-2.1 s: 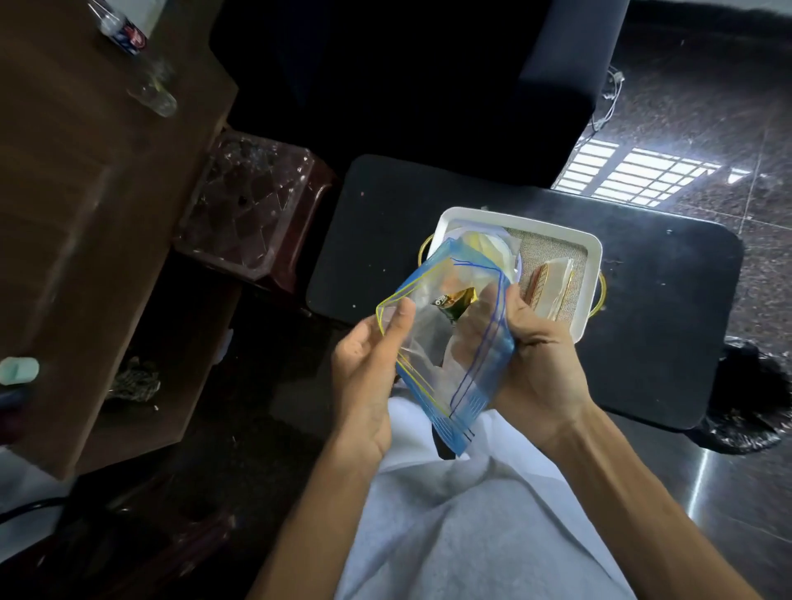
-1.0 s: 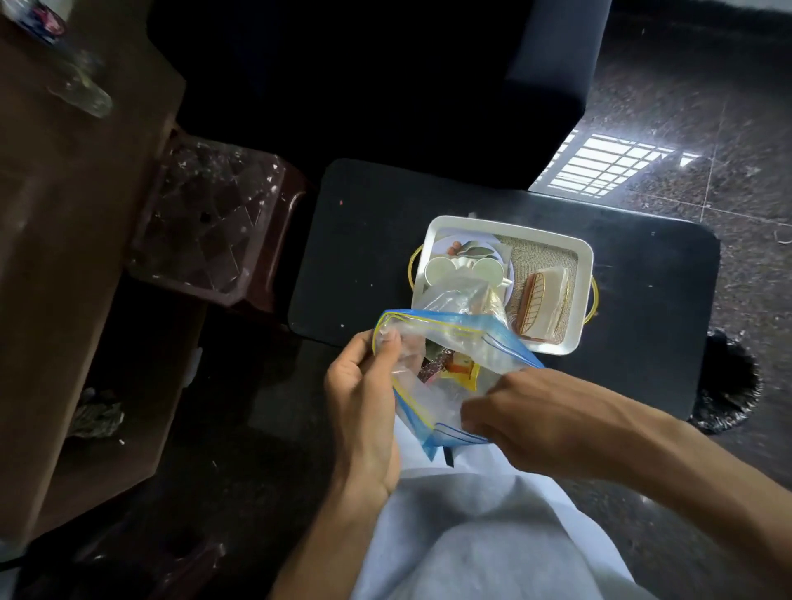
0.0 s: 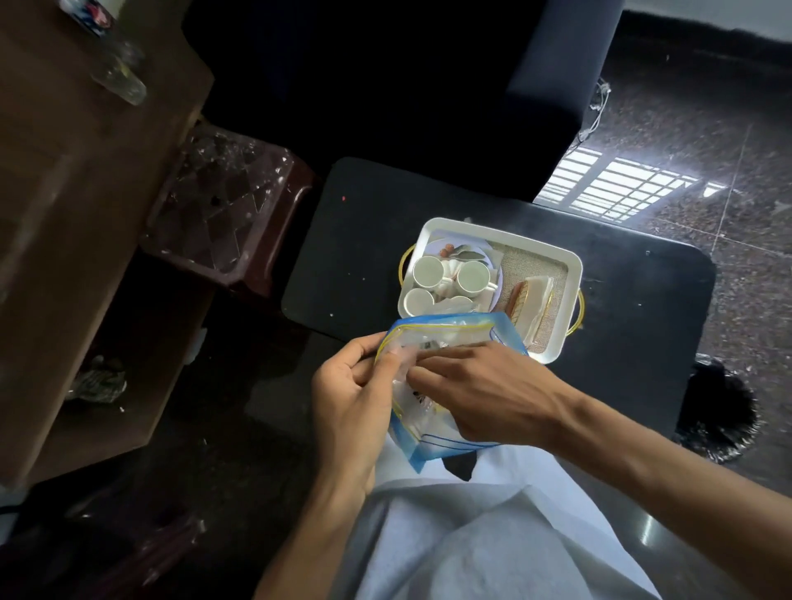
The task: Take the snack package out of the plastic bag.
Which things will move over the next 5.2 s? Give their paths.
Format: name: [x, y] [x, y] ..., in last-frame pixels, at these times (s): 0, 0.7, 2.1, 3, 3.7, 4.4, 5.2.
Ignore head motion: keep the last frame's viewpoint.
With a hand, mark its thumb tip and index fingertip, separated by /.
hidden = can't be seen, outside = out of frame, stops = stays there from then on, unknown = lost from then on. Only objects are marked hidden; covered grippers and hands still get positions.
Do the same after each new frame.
clear zip bag with blue rim: [445, 377] [601, 420] [603, 414] [571, 423] [566, 427] [597, 443] [584, 425]
maroon Mixture snack packet: hidden [712, 350] [682, 334] stops
green snack packet: hidden hidden hidden hidden [623, 444] [650, 302] [663, 302]
yellow Zoff soya chunks packet: hidden [606, 415] [602, 413] hidden hidden [593, 443] [582, 424]
left hand: [397, 347]/[403, 339] [545, 398]/[545, 386] [556, 412]/[568, 412] [550, 431]/[551, 427] [547, 438]/[547, 433] [561, 443]/[560, 435] [552, 425]/[551, 420]
right hand: [451, 398]/[428, 391] [721, 321]/[709, 303] [685, 341]/[681, 341] [567, 444]/[558, 451] [627, 442]/[613, 440] [671, 301]/[660, 306] [695, 303]/[699, 301]

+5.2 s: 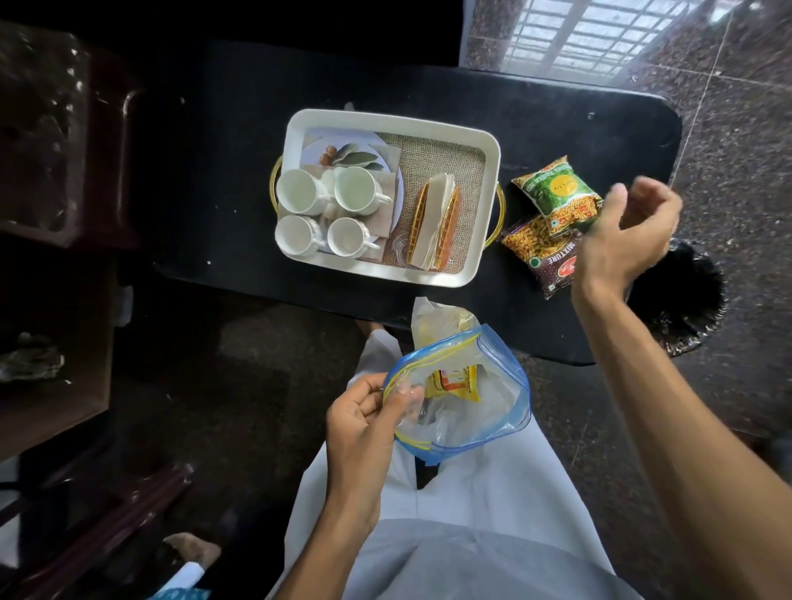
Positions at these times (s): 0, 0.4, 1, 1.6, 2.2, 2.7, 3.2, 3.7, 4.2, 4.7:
clear zip bag with blue rim: [455, 384] [450, 375] [441, 380] [444, 368] [442, 455] [440, 418] [446, 414] [447, 400] [454, 390] [487, 358]
yellow Zoff soya chunks packet: [453, 382] [448, 383] [412, 339] [404, 439] [434, 414] [563, 262] [522, 282] [536, 271] stops
left hand: [415, 388]/[413, 383] [418, 392]/[414, 384] [424, 400]/[420, 385] [381, 386]/[384, 390] [397, 406]/[400, 404] [400, 395]/[401, 386] [405, 398]/[404, 387] [395, 380]/[404, 375] [445, 356]/[450, 358] [419, 387]/[419, 346]
right hand: [624, 187]/[632, 183] [464, 414]/[450, 421] [457, 401]/[449, 405] [410, 411]/[406, 408] [497, 371]/[458, 370] [613, 226]/[603, 213] [536, 254]/[533, 237] [536, 302]/[539, 247] [439, 391]/[449, 340] [475, 359]/[499, 338]

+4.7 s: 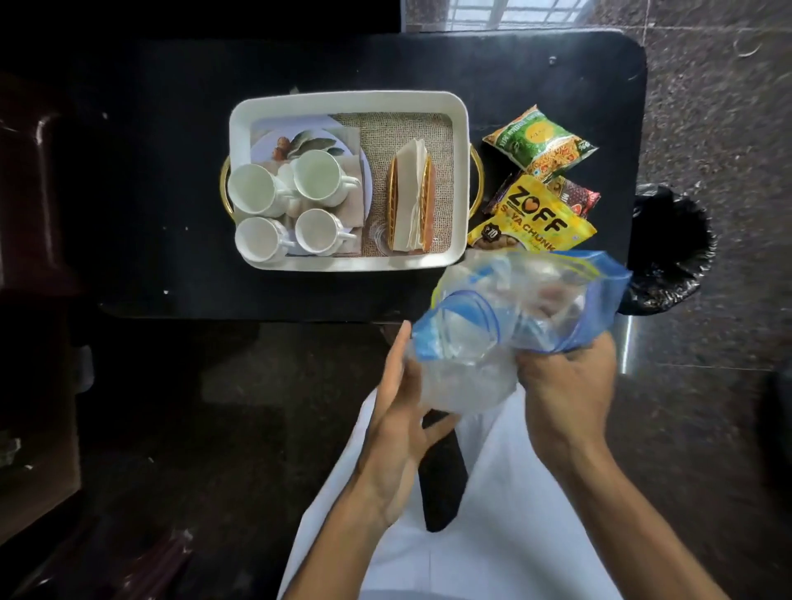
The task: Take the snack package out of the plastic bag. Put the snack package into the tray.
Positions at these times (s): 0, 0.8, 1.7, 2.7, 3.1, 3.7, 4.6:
clear zip bag with blue rim: [507, 322] [605, 346] [683, 246] [653, 228] hidden hidden hidden
yellow Zoff soya chunks packet: [530, 223] [530, 223] [530, 223] [530, 223] [530, 223] [524, 239] [379, 161]
left hand: [440, 365]/[424, 329] [594, 329]/[598, 317] [706, 258]/[711, 244] [640, 260]/[649, 247] [529, 272]/[533, 255] [471, 253]/[490, 225] [328, 167]/[317, 147]
right hand: [495, 326]/[517, 295] [631, 368]/[625, 264] [694, 257]/[706, 256] [675, 231]/[679, 225] [599, 247]/[613, 227] [554, 238]/[560, 238] [389, 189]/[398, 151]

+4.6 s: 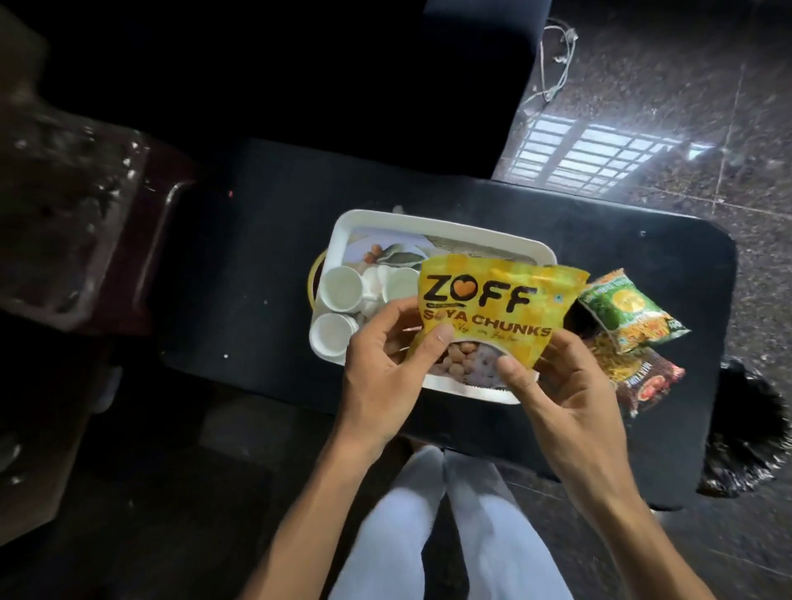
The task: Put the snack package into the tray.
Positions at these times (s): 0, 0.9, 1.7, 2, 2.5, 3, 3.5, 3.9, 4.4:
green snack packet: [629, 312] [629, 312] [629, 312] [633, 313] [619, 313] [622, 268] [524, 215] [457, 223] [454, 230]
yellow Zoff soya chunks packet: [493, 322] [383, 219] [375, 215] stops
left hand: [451, 326]/[443, 302] [351, 214]/[350, 214] [492, 225]/[494, 209] [615, 287]/[617, 279] [616, 304]/[599, 294] [625, 277]/[623, 234] [526, 222]/[502, 197] [447, 216]/[436, 217] [437, 223]/[427, 212]
right hand: [508, 363]/[518, 323] [384, 232]/[400, 227] [573, 279]/[575, 274] [691, 325]/[702, 315] [637, 304]/[647, 289] [631, 273]/[661, 199] [540, 214]/[551, 198] [465, 214]/[476, 209] [462, 219]/[476, 216]

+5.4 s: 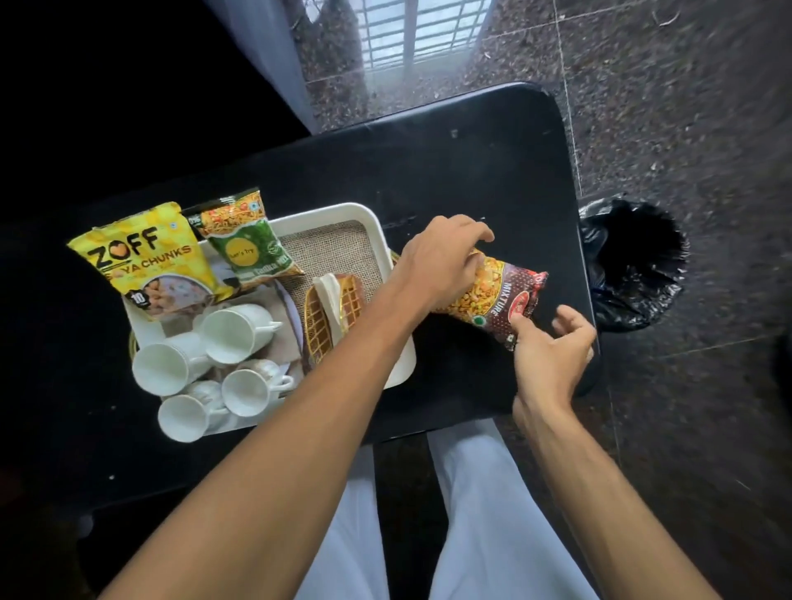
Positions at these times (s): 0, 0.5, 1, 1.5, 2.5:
maroon Mixture snack packet: [493, 297] [492, 298] [479, 214] [325, 214] [325, 225]
left hand: [477, 252]/[487, 233] [495, 265]/[492, 245] [442, 215]/[434, 204] [285, 223]/[285, 222] [282, 262]/[287, 239]
right hand: [519, 313]/[561, 306] [484, 315]/[495, 317] [484, 215]/[515, 205] [322, 204]/[351, 180] [337, 208]/[368, 180]

